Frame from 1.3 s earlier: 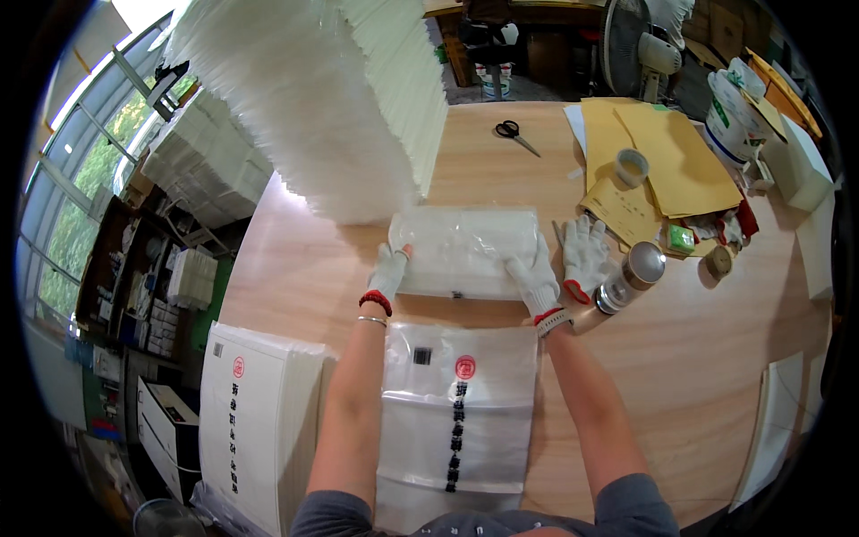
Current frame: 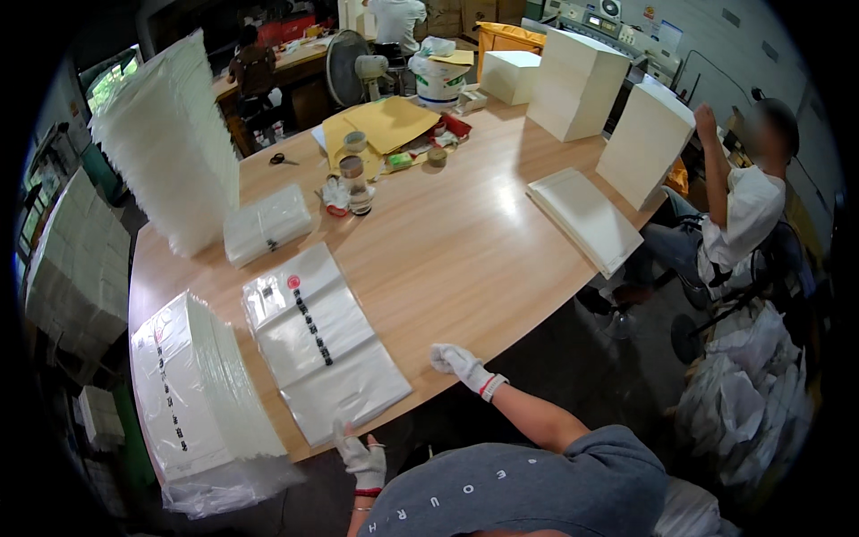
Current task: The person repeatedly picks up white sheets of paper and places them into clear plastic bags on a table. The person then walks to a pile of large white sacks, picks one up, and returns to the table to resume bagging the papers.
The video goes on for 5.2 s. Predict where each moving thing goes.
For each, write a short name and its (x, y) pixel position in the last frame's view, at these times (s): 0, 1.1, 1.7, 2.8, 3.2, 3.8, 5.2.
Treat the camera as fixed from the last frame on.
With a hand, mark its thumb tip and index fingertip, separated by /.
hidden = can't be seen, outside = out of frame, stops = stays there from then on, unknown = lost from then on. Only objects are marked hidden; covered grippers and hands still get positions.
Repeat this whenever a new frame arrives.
stack of white paper sheets: (584, 219) (561, 235) (467, 282) (462, 290) stops
white paper sheet: hidden hidden hidden hidden hidden (469, 279) (387, 386)
left hand: (367, 439)/(348, 426) (458, 410)/(449, 399) (382, 468)/(377, 460) (312, 368)/(314, 366) (315, 339)/(315, 330) (411, 402)/(415, 392) (368, 379)/(364, 358)
right hand: (446, 348)/(435, 346) (589, 218)/(593, 222) (504, 257)/(515, 260) (361, 386)/(362, 371) (355, 389)/(351, 379) (489, 360)/(487, 348) (392, 364)/(409, 337)

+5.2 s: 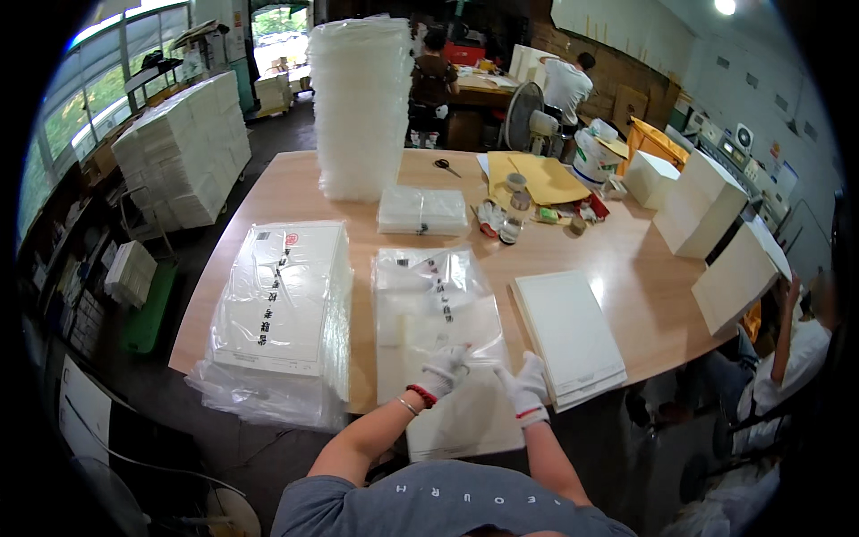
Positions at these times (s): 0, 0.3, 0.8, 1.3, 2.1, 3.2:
white paper sheet: (459, 392) (454, 388) (459, 393) (452, 384) (278, 299) (278, 299)
clear printed plastic bag: (439, 320) (434, 315) (460, 392) (452, 385) (278, 302) (278, 302)
clear printed plastic bag: hidden hidden (437, 304) (437, 304) (437, 304) (472, 296)
left hand: (469, 372)/(476, 353) (421, 349)/(420, 332) (411, 454)/(406, 452) (418, 449)/(418, 448) (344, 443)/(346, 443) (452, 310)/(449, 296)
right hand: (495, 368)/(519, 353) (490, 341)/(503, 328) (503, 446)/(505, 424) (519, 433)/(508, 433) (420, 438)/(417, 438) (436, 357)/(437, 341)

